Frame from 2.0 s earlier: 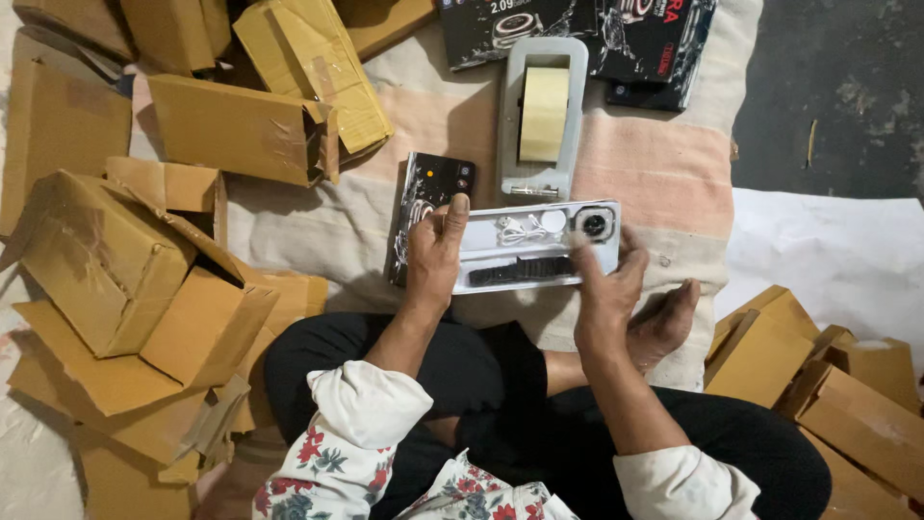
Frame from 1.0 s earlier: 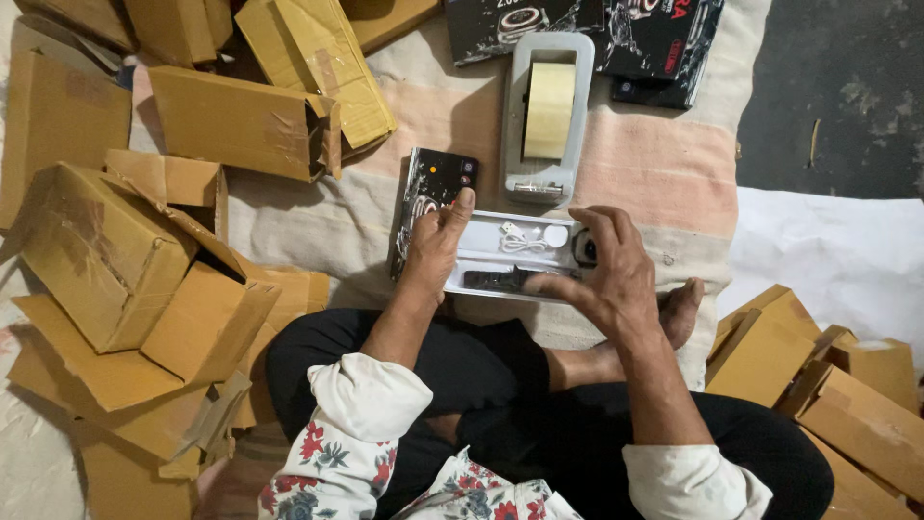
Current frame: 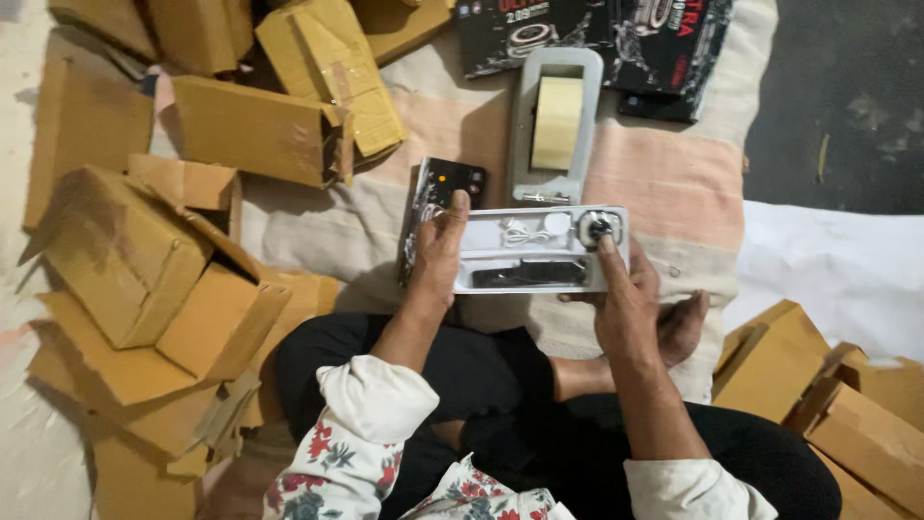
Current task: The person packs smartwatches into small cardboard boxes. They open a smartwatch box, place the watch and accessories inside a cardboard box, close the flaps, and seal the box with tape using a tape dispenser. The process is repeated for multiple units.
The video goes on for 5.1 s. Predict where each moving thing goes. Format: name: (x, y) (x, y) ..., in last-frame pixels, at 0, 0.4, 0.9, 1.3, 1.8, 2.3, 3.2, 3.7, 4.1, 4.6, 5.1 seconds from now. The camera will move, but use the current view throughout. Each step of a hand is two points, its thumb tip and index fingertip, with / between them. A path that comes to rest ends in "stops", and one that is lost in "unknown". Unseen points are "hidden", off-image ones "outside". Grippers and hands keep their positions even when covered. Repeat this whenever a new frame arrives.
white tray with smartwatch and accessories: (534, 250) (571, 248) (583, 279) (549, 294) hidden hidden hidden hidden hidden hidden hidden
black ULTRA smartwatch box lid: (440, 211) (449, 228) (454, 233) (535, 267) (553, 282) (546, 276) (610, 258) (614, 253) (601, 254) (609, 237) (609, 237)
small flat brown cardboard box: (260, 133) (260, 133) (260, 133) (260, 133) (260, 133) (260, 133) (260, 133) (260, 133) (242, 136) (414, 251) (566, 303)
left hand: (462, 192)/(464, 234) (467, 243)/(404, 201) (468, 249)/(424, 175) (532, 307)/(525, 213) (556, 340)/(537, 227) (562, 315)/(515, 225) (470, 232)/(483, 240) (397, 206)/(400, 209) (284, 149)/(290, 143) (457, 267)/(467, 239) (529, 375)/(506, 354)
right hand: (608, 239)/(589, 230) (646, 242)/(629, 241) (639, 239)/(644, 216) (585, 234)/(585, 218) (593, 239)/(585, 206) (567, 238)/(564, 225) (637, 247)/(635, 248) (629, 247)/(628, 247) (600, 254)/(629, 252) (520, 310)/(551, 254) (619, 274)/(593, 272)

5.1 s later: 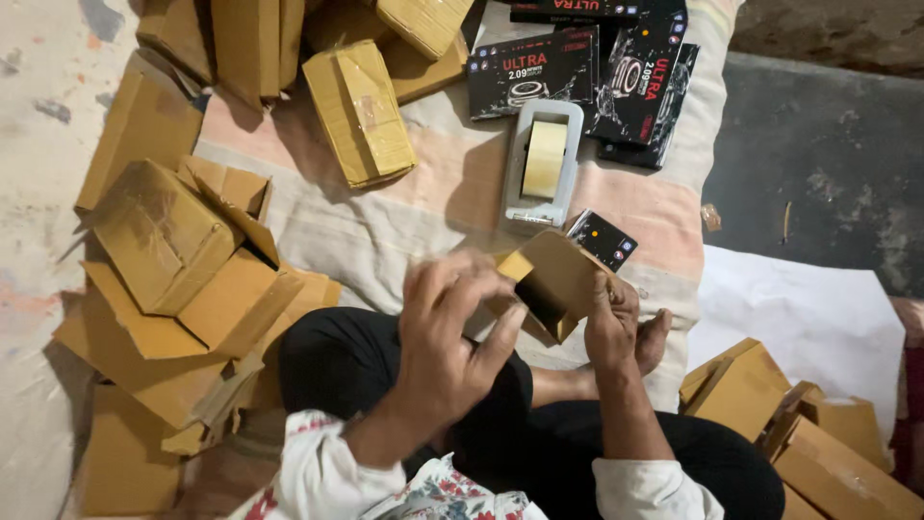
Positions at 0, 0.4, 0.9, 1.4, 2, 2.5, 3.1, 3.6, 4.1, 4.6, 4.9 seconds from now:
black ULTRA smartwatch box lid: (598, 248) (598, 248) (598, 248) (598, 248) (625, 268) (605, 225) (549, 235) (545, 258) hidden hidden hidden
small flat brown cardboard box: (549, 286) (560, 299) (535, 269) (512, 261) (507, 257) (500, 280) (493, 271) (504, 256) (506, 275) (523, 285) (532, 310)
left hand: (510, 316)/(493, 293) (531, 297)/(548, 248) (511, 250)/(531, 218) (486, 208)/(515, 209) (487, 208)/(518, 208) (497, 209)/(525, 216) (499, 207)/(526, 213) (528, 239)/(530, 229) (515, 239)/(513, 207) (525, 295)/(538, 276) (506, 323)/(533, 312)
right hand: (598, 273)/(576, 273) (596, 261)/(584, 258) (582, 252)/(572, 253) (586, 267)/(581, 258) (637, 256)/(659, 254) (629, 238)/(643, 220) (553, 259)/(586, 213) (524, 269)/(575, 235) (556, 271)/(558, 267) (569, 293)/(579, 280) (571, 317)/(542, 279)

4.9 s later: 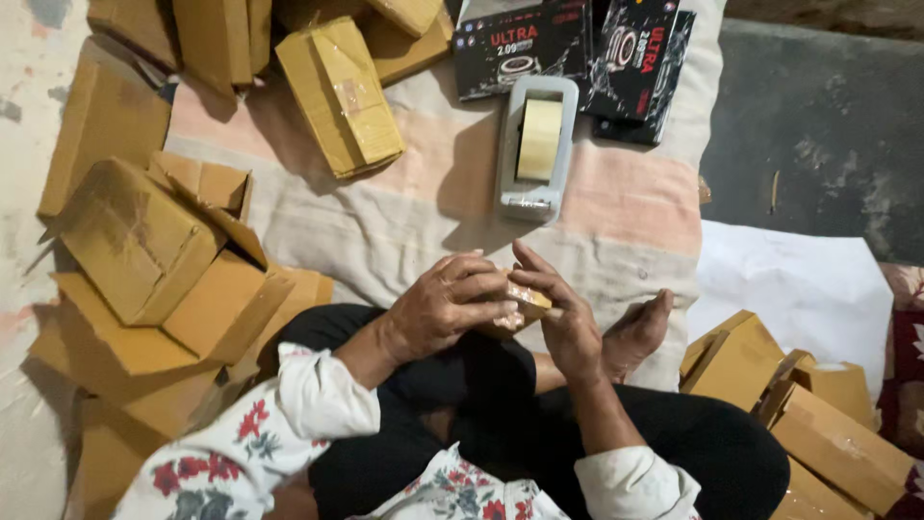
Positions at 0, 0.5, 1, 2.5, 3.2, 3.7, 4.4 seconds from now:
small flat brown cardboard box: (511, 308) (502, 302) (497, 280) (444, 239) (425, 229) (423, 223) (445, 238)
strip of clear tape: hidden hidden hidden (538, 210) (530, 212) (518, 232) hidden
left hand: (487, 320)/(512, 308) (504, 325)/(499, 267) (516, 278)/(495, 246) (448, 190)/(424, 187) (426, 178)/(402, 174) (426, 172)/(402, 174) (465, 202)/(430, 195)
right hand: (551, 308)/(519, 272) (513, 323)/(534, 248) (568, 217)/(563, 189) (542, 209)/(545, 219) (529, 222)/(533, 238) (526, 232)/(531, 248) (552, 267)/(554, 284)

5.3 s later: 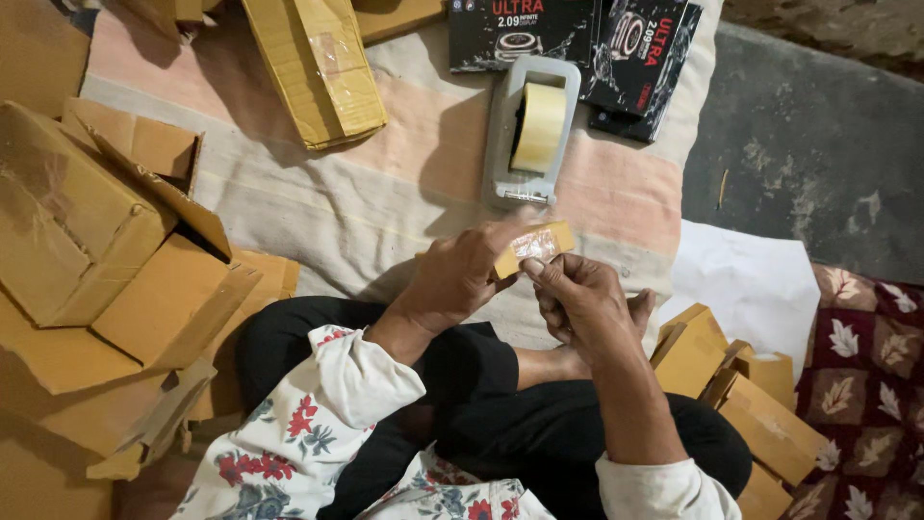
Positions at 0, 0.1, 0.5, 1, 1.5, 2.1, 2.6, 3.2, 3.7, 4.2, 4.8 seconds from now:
small flat brown cardboard box: (525, 254) (524, 253) (524, 230) (521, 203) (507, 254) (507, 264) (500, 252) (485, 266) (485, 262) (489, 258) (496, 247)
left hand: (521, 274)/(523, 219) (512, 271)/(543, 235) (491, 266)/(537, 214) (520, 230)/(495, 203) (460, 233)/(434, 221) (483, 215)/(460, 200) (496, 229)/(464, 193) (449, 288)/(477, 227) (470, 305)/(471, 219) (453, 284)/(475, 212) (464, 257)/(472, 213)
right hand: (533, 262)/(543, 287) (532, 263)/(542, 290) (509, 250)/(516, 255) (503, 248)/(530, 238) (559, 268)/(565, 252) (551, 248)/(578, 245) (484, 271)/(524, 223) (469, 296)/(506, 234) (479, 307)/(515, 227) (482, 302)/(519, 224) (504, 279)/(526, 237)

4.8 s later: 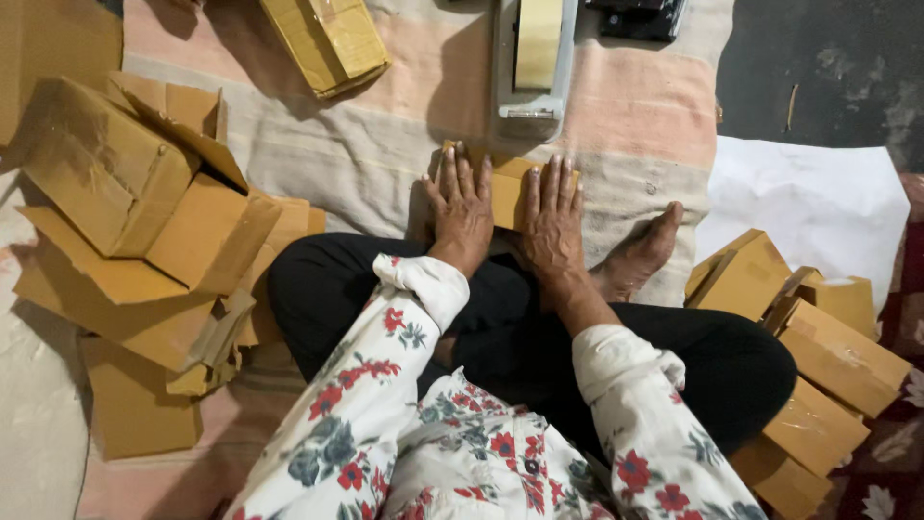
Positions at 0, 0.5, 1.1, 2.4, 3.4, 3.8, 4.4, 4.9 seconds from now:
small flat brown cardboard box: (510, 189) (514, 199) (510, 196) (536, 194) (532, 196) (540, 198) (526, 145) (500, 241)
left hand: (481, 204)/(483, 159) (478, 192)/(469, 161) (447, 130)/(454, 160) (479, 200)/(466, 174) (494, 239)/(496, 165) (519, 225)/(478, 137) (453, 165)/(426, 127) (491, 168)/(485, 127)
right hand: (521, 221)/(539, 175) (545, 198)/(574, 173) (586, 145)/(598, 160) (543, 241)/(591, 165) (539, 250)/(566, 161) (603, 177)/(600, 180) (603, 165)/(616, 143) (531, 161)/(562, 122)

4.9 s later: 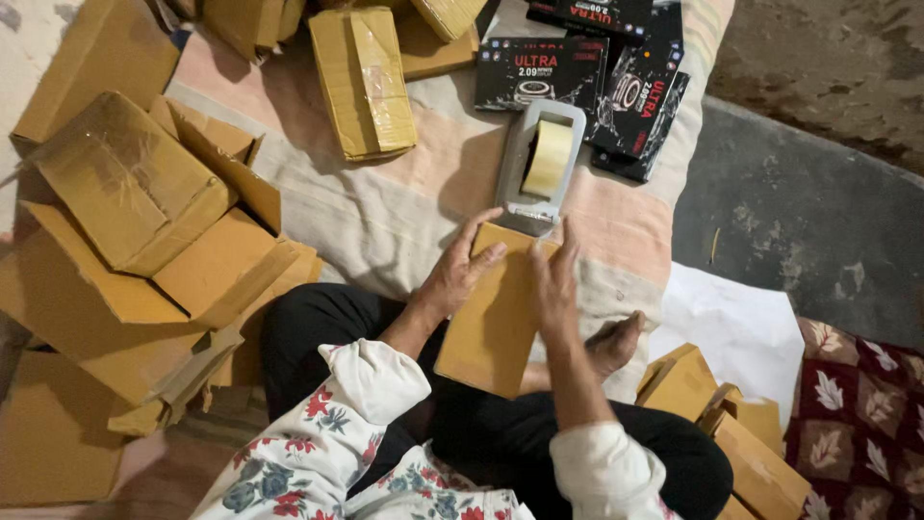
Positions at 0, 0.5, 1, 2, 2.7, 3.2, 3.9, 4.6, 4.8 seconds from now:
small flat brown cardboard box: (495, 309) (557, 271) (530, 302) (542, 286) (539, 284) (531, 286) (717, 324) hidden hidden
left hand: (502, 244)/(499, 207) (510, 257)/(500, 240) (513, 258)/(502, 233) (521, 274)/(508, 224) (534, 267)/(473, 214) (487, 231)/(478, 237) (511, 251)/(513, 239) (503, 255)/(508, 248) (495, 242)/(500, 238)
right hand: (536, 245)/(565, 217) (651, 266)/(635, 253) (565, 296)/(570, 282) (599, 260)/(607, 252) (611, 263)/(613, 277) (584, 265)/(604, 264) (788, 354)/(770, 336) (741, 468)/(736, 462) (778, 466)/(775, 457)

